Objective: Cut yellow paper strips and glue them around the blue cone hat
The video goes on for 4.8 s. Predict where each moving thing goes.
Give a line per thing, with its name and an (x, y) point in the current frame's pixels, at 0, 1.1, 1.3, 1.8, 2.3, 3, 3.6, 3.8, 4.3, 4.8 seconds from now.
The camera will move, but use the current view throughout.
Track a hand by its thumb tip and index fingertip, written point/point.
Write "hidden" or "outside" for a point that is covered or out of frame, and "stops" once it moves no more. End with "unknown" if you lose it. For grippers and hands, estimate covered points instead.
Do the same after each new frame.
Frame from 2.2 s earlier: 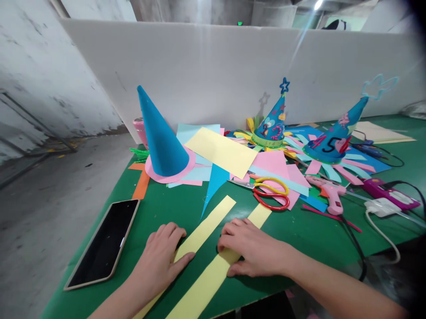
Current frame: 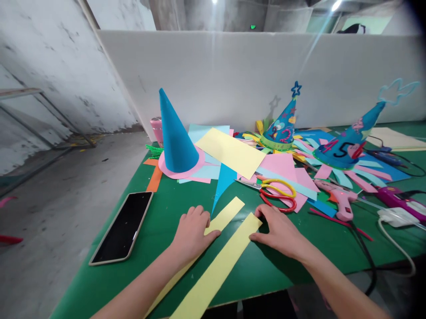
yellow paper strip: (203, 244) (205, 238) (206, 237) (221, 253) (238, 239) (238, 239) (217, 253) (170, 250) (184, 248) (186, 253)
yellow paper strip: (220, 268) (290, 255) (293, 246) (288, 249) (276, 260) (273, 257) (265, 240) (271, 212) (271, 218) (274, 223)
right hand: (253, 234)/(259, 222) (258, 176)/(258, 173) (253, 180)/(253, 182) (246, 186)/(247, 192) (232, 191)/(234, 198) (230, 186)/(232, 193) (229, 171)/(230, 180) (230, 181)/(230, 189) (228, 227)/(218, 210) (230, 245)/(214, 220)

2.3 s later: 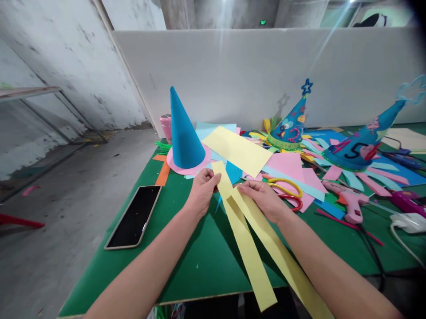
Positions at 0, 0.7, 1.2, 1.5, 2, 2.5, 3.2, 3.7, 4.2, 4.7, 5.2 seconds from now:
yellow paper strip: (242, 232) (242, 233) (222, 244) (178, 238) (192, 237) (194, 242) (180, 260) (201, 274) (209, 271) (213, 267) (206, 273)
yellow paper strip: (280, 254) (276, 252) (268, 236) (276, 208) (276, 214) (278, 219) (242, 201) (264, 187) (249, 179) (250, 182) (262, 134)
left hand: (223, 174)/(216, 179) (222, 177)/(226, 178) (227, 181)/(231, 183) (225, 195)/(226, 202) (233, 227)/(229, 231) (235, 229)/(232, 246) (224, 221)/(220, 238) (235, 224)/(232, 241) (235, 219)/(234, 235) (237, 220)/(236, 236) (231, 225)/(230, 239)
right hand: (238, 186)/(239, 194) (236, 182)/(238, 189) (235, 167)/(235, 176) (236, 176)/(236, 185) (233, 220)/(223, 204) (234, 237)/(220, 213) (246, 223)/(243, 229) (242, 211)/(240, 192) (237, 203)/(233, 195) (242, 198)/(237, 189) (262, 153)/(255, 152)

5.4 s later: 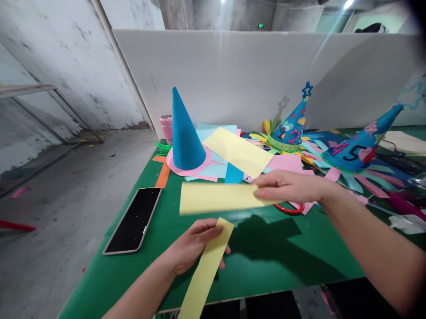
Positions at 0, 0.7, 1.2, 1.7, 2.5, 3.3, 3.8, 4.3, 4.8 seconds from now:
yellow paper strip: (204, 279) (205, 300) (213, 277) (214, 252) (231, 243) (229, 247) (228, 228) (232, 235) (232, 231)
yellow paper strip: (240, 197) (255, 208) (245, 195) (238, 179) (239, 173) (255, 163) (290, 143) (272, 147) (274, 151)
left hand: (226, 225)/(230, 235) (238, 235)/(240, 247) (234, 209)/(237, 224) (232, 190)/(232, 203) (237, 186)/(242, 194) (241, 193)/(244, 186) (244, 200)/(248, 206) (247, 203)/(251, 209) (244, 201)/(247, 203)
right hand: (260, 195)/(270, 202) (254, 208)/(250, 206) (246, 194)/(241, 193) (235, 174)/(230, 169) (235, 191)/(233, 194) (246, 178)/(245, 179) (267, 165)/(267, 165) (257, 169)/(256, 166) (265, 165)/(260, 166)

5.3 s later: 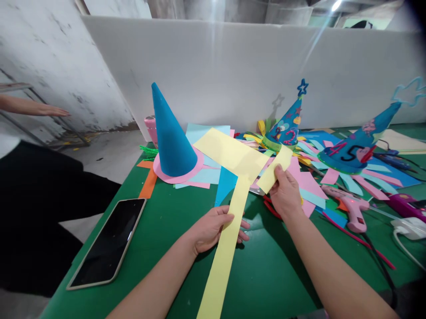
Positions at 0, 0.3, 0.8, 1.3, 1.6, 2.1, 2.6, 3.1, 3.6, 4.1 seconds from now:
yellow paper strip: (225, 250) (225, 249) (224, 263) stops
yellow paper strip: (280, 164) (288, 157) (270, 160) (265, 131) (249, 158) (245, 175) (246, 168) (242, 174) stops
left hand: (240, 214)/(242, 215) (239, 214)/(241, 214) (245, 224)/(246, 229) (242, 208)/(245, 216) (240, 208)/(244, 215) (244, 215)/(243, 210) (239, 206)/(242, 212) (239, 207)/(243, 214) stops
right hand: (276, 166)/(271, 171) (274, 168)/(271, 175) (260, 173)/(255, 177) (244, 187)/(242, 194) (241, 191)/(241, 196) (242, 189)/(244, 196) (241, 192)/(243, 197) (243, 190)/(244, 199) (243, 189)/(246, 199) (243, 190)/(249, 201)

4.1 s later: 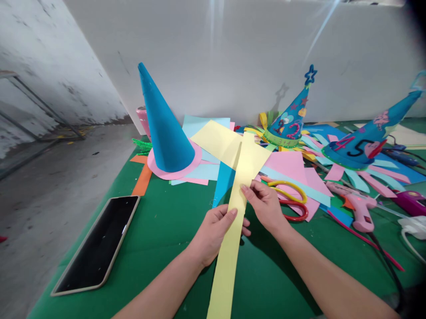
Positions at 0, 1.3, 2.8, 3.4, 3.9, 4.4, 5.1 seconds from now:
yellow paper strip: (225, 269) (224, 269) (208, 264) (216, 280) hidden hidden (231, 274)
yellow paper strip: (244, 168) (238, 172) (199, 144) (227, 166) (234, 159) (233, 164) (230, 167)
left hand: (239, 207)/(245, 216) (236, 204)/(242, 209) (229, 205)/(226, 217) (227, 196)/(226, 203) unknown
right hand: (244, 188)/(251, 200) (236, 200)/(236, 206) (227, 185)/(222, 174) (230, 195)/(229, 197) (234, 182)/(235, 190) (233, 185)/(234, 191) (230, 192)/(230, 195)

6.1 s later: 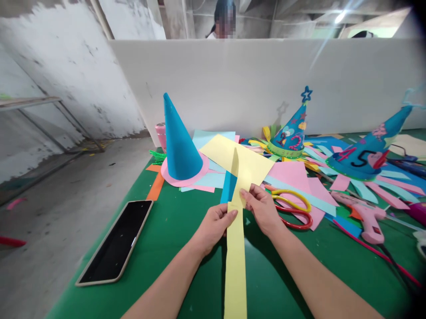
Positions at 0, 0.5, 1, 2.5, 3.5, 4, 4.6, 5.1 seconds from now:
yellow paper strip: (236, 270) (235, 256) (243, 258) (241, 245) (230, 271) (233, 269) stops
yellow paper strip: (244, 177) (250, 173) (254, 175) (254, 177) (244, 178) (243, 181) (243, 172) (239, 174)
left hand: (242, 210)/(242, 215) (223, 194)/(227, 193) (229, 199)/(232, 203) (206, 186)/(206, 189) (242, 217)/(247, 216) (243, 217)/(248, 217) (240, 210)/(245, 218) (238, 209)/(242, 220)
right hand: (242, 190)/(242, 193) (247, 188)/(250, 196) (250, 189)/(251, 192) (248, 191)/(251, 196) (243, 195)/(240, 196) (242, 198)/(242, 201) (241, 200)/(239, 201) (239, 197)/(234, 196)

